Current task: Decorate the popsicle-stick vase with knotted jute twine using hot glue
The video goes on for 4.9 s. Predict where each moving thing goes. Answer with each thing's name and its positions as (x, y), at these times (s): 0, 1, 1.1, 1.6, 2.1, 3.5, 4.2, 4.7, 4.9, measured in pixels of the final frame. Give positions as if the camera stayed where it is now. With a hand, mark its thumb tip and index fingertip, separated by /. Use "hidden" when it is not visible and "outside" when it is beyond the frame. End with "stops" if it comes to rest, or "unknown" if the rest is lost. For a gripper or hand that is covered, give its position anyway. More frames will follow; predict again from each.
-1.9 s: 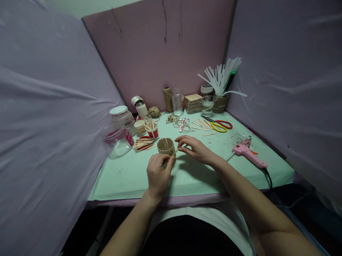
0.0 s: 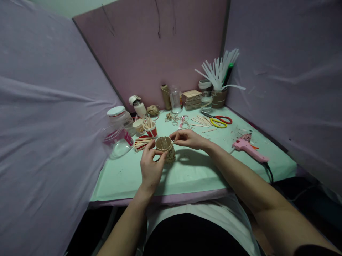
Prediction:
popsicle-stick vase with twine: (165, 149) (171, 160) (171, 162) (172, 161) (171, 159) (172, 161) (179, 164) (178, 162) (176, 161)
left hand: (165, 151)/(163, 154) (163, 150)/(161, 152) (163, 151)/(161, 153) (163, 150)/(160, 152) (166, 144)/(164, 139) (171, 152)/(168, 140) (174, 158)/(171, 142) (177, 166)/(175, 143) (175, 166)/(173, 142)
right hand: (174, 143)/(177, 144) (173, 145)/(178, 148) (173, 146)/(178, 149) (174, 145)/(179, 148) (174, 144)/(179, 147) (177, 151)/(181, 149) (180, 157)/(181, 137) (180, 155)/(182, 137) (185, 153)/(189, 135)

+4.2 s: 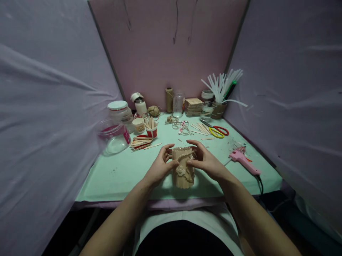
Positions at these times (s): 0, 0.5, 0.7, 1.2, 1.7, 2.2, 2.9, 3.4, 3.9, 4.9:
popsicle-stick vase with twine: (183, 168) (181, 166) (180, 165) (181, 165) (180, 159) (177, 155) (184, 160) (183, 163) (189, 160) (187, 159)
left hand: (180, 162)/(175, 145) (182, 171)/(179, 147) (179, 170)/(177, 146) (176, 170)/(178, 148) (180, 165)/(174, 145) (182, 162)/(165, 142) (162, 149)/(161, 146) (182, 157)/(181, 149) (180, 162)/(183, 156) (176, 161)/(178, 156)
right hand: (186, 161)/(186, 142) (186, 159)/(187, 142) (190, 158)/(194, 140) (193, 154)/(191, 146) (193, 155)/(196, 142) (183, 162)/(183, 150) (193, 169)/(181, 155) (195, 170)/(179, 157) (194, 178)/(192, 166) (192, 178)/(184, 170)

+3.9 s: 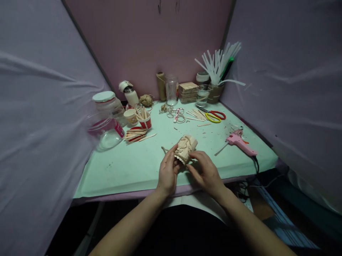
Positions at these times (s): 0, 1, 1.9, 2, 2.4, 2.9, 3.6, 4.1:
pink hot glue gun: (240, 144) (240, 144) (240, 144) (240, 144) (236, 142) (244, 139) (196, 162) (193, 161)
left hand: (175, 151)/(178, 145) (171, 151)/(173, 146) (170, 152)/(174, 144) (171, 158)/(176, 145) (173, 167)/(176, 146) (177, 162)/(179, 150) (168, 143)/(174, 142) (170, 143)/(178, 142)
right hand: (190, 165)/(187, 154) (188, 166)/(180, 159) (237, 143)/(242, 135) (239, 145)/(242, 137) (234, 146)/(237, 139) (242, 141)/(241, 136) (202, 167)/(194, 166) (199, 166)/(192, 166)

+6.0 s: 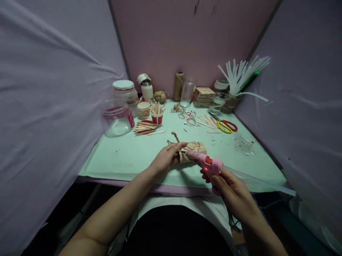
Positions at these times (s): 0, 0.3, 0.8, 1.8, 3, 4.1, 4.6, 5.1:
pink hot glue gun: (208, 164) (208, 164) (209, 166) (209, 169) (209, 171) (212, 176) (244, 154) (249, 158)
left hand: (183, 143)/(189, 145) (183, 143)/(189, 144) (183, 142)/(189, 144) (183, 142)/(188, 144) (180, 141)/(187, 143) (179, 140)/(186, 142) (176, 138)/(187, 143) (181, 140)/(191, 144)
right hand: (210, 172)/(202, 170) (210, 172)/(202, 171) (211, 174)/(202, 172) (211, 177)/(201, 169) (213, 180)/(204, 167) (217, 185)/(207, 171) (241, 157)/(249, 151) (189, 166)/(181, 163)

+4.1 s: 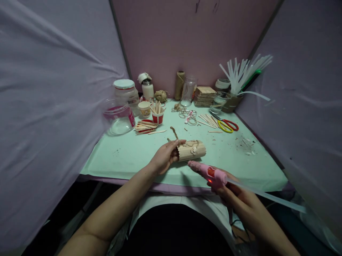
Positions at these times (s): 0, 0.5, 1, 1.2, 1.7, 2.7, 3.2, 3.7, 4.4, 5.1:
pink hot glue gun: (213, 175) (245, 153) (249, 157) stops
left hand: (180, 139)/(186, 141) (177, 137)/(188, 142) (182, 139)/(192, 143) (183, 140)/(193, 144) (183, 140)/(192, 144) (179, 140)/(190, 142) (188, 147)/(190, 137) (185, 143)/(205, 122) (187, 139)/(188, 136) (188, 138)/(189, 139)
right hand: (217, 184)/(208, 170) (242, 156)/(250, 150) (189, 165)/(182, 161) (191, 165)/(186, 156) (193, 166)/(188, 159) (189, 168)/(187, 161) (188, 167)/(193, 150) (196, 136)/(193, 131) (198, 136)/(195, 136) (196, 136)/(193, 137)

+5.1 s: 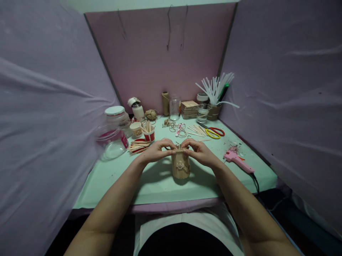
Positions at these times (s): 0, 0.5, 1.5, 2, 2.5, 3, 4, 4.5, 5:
popsicle-stick vase with twine: (181, 164) (181, 164) (181, 166) (182, 166) (181, 166) (180, 166) (179, 166) (174, 164) (172, 164)
left hand: (177, 153)/(178, 153) (176, 155)/(177, 155) (175, 157)/(176, 156) (180, 155)/(178, 155) (178, 157)/(175, 158) (175, 156)/(172, 157) (173, 156)/(176, 152) (175, 157)/(172, 158) (172, 156)/(171, 158)
right hand: (183, 150)/(182, 150) (187, 148)/(181, 146) (182, 154)/(181, 155) (183, 153)/(182, 155) (186, 153)/(183, 152) (190, 148)/(182, 147) (185, 151)/(182, 152) (180, 156)/(176, 148) (185, 161)/(185, 163)

